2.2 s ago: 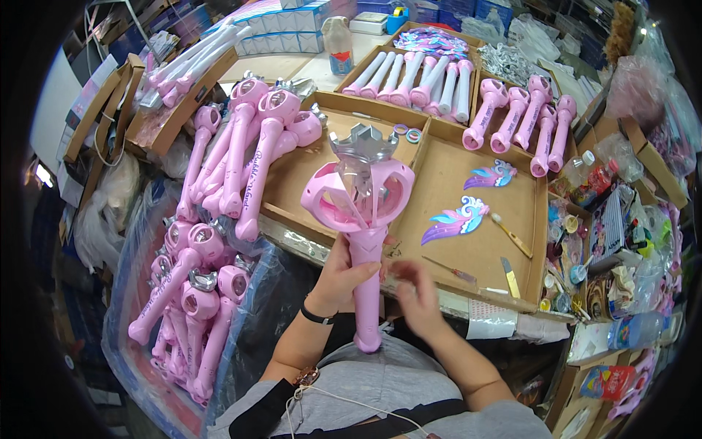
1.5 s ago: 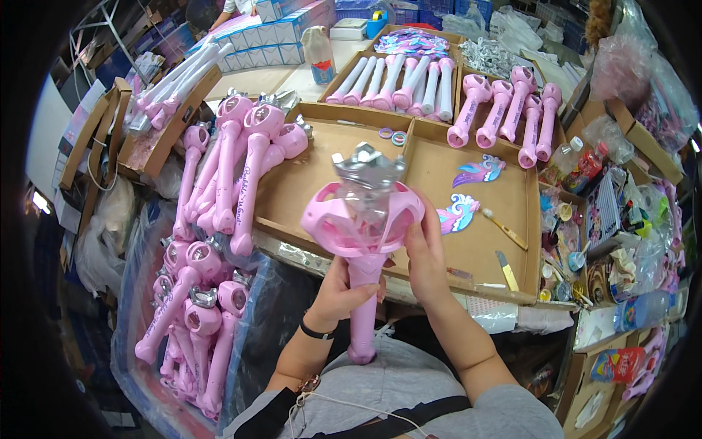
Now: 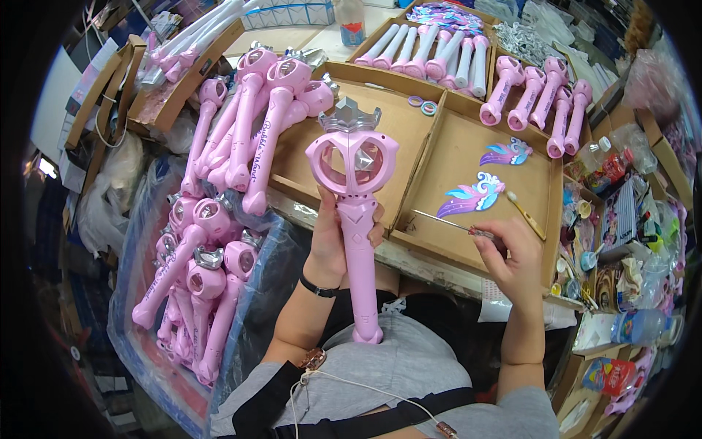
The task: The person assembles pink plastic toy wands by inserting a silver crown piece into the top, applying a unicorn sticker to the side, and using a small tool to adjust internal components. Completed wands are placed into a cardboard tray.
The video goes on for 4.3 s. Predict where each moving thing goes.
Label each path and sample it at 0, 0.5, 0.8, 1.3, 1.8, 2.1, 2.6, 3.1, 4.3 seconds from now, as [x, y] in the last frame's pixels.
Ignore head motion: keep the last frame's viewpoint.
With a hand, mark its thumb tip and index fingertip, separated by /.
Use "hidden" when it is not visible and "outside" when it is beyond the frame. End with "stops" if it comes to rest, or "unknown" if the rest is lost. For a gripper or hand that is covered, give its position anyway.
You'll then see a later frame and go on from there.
pink wand with silver crown: [356, 217] [355, 220] [365, 217] [371, 215] [375, 225] [342, 194] [381, 191] [366, 197] [384, 193]
small red-handled screwdriver: [457, 226] [426, 232] [426, 225] [434, 228] [431, 236] [444, 220] hidden hidden hidden
left hand: [312, 187]/[373, 186] [317, 195]/[364, 196] [332, 193]/[373, 195] [353, 208]/[371, 199] [354, 211]/[373, 210] [302, 180]/[356, 181] [399, 224]/[384, 185] [331, 213]/[374, 164] [398, 227]/[388, 182]
right hand: [480, 240]/[483, 229] [445, 253]/[453, 237] [438, 242]/[447, 227] [440, 240]/[444, 228] [440, 249]/[440, 234] [420, 285]/[429, 245] [379, 294]/[392, 261] [373, 299]/[389, 268] [377, 296]/[396, 265]

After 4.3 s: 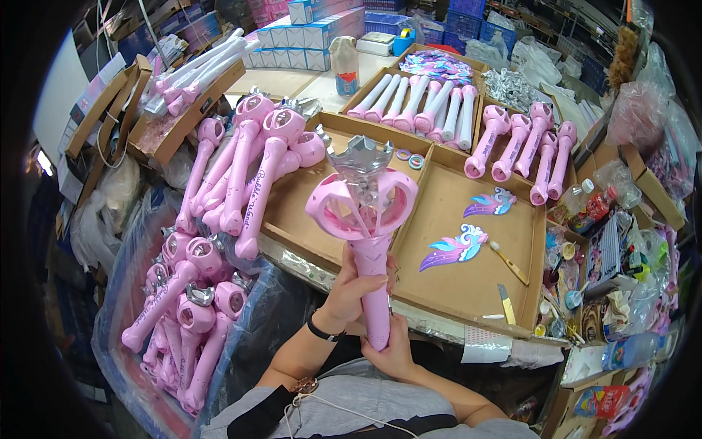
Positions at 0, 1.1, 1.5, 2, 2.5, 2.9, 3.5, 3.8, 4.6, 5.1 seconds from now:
pink wand with silver crown: [370, 246] [370, 253] [365, 256] [353, 261] [365, 259] [359, 257] [366, 259] [347, 250] [343, 256] [317, 276]
small red-handled screwdriver: hidden hidden hidden hidden hidden hidden hidden hidden [391, 299] [446, 279]
left hand: [382, 279]/[373, 238] [386, 286]/[383, 254] [378, 284]/[382, 250] [311, 257]/[371, 223] [380, 286]/[373, 248] [340, 261]/[367, 227] [372, 270]/[374, 245] [298, 236]/[342, 212] [324, 224]/[294, 195] [265, 257]/[324, 231]
right hand: [362, 341]/[380, 312] [362, 346]/[379, 318] [360, 350]/[376, 321] [358, 355]/[373, 326] [360, 351]/[377, 321] [360, 353]/[376, 323] [362, 352]/[378, 322] [366, 346]/[383, 316] [381, 355]/[389, 318] [453, 299]/[448, 287]

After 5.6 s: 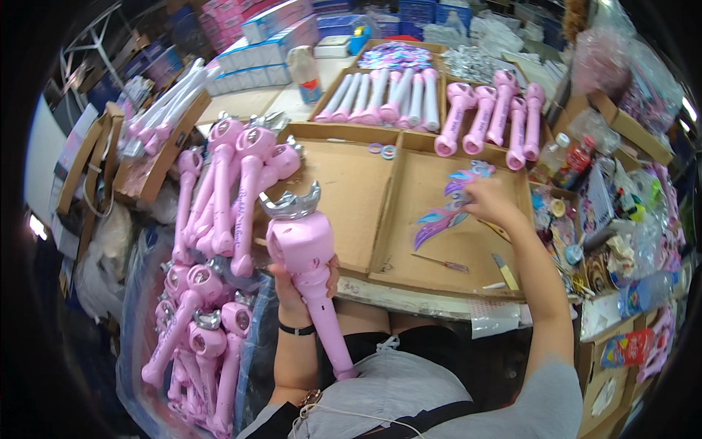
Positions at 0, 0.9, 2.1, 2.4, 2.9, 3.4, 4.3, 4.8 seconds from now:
pink wand with silver crown: [311, 280] [371, 282] [301, 268] [320, 264] [360, 275] [369, 274] [362, 274] [323, 257]
large purple and blue wing: [444, 217] [445, 252] [398, 288] [376, 314] [445, 249] [456, 251] [448, 244] [417, 222]
left hand: [265, 267]/[326, 243] [337, 274]/[339, 243] [245, 253]/[303, 219] [261, 258]/[299, 221] [314, 250]/[361, 238] [325, 254]/[373, 252] [321, 254]/[369, 253] [289, 225]/[354, 215]
right hand: [464, 207]/[467, 195] [377, 268]/[374, 274] [371, 329]/[369, 336] [361, 333]/[361, 322] [389, 269]/[384, 281] [391, 264]/[384, 277] [395, 265]/[390, 280] [369, 350]/[353, 325]

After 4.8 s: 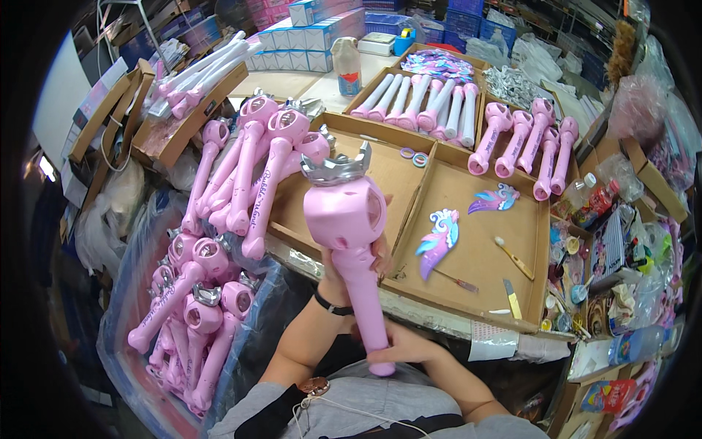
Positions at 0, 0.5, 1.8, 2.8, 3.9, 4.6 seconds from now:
pink wand with silver crown: [353, 259] [398, 250] [513, 120] [492, 123] stops
pink wand with silver crown: [244, 156] [244, 156] [244, 156] [289, 247] [336, 276] [341, 290]
small red-handled screwdriver: [452, 279] [452, 279] [452, 279] [470, 288] [393, 290] [397, 289]
left hand: [314, 216]/[382, 218] [408, 274]/[403, 246] [290, 288]/[289, 276] [265, 249]/[305, 220] [309, 257]/[340, 254] [359, 302]/[341, 253]
right hand: [368, 354]/[357, 327] [375, 327]/[389, 313] [504, 128]/[512, 132] [470, 294]/[476, 285] [407, 304]/[407, 290] [410, 300]/[412, 290]

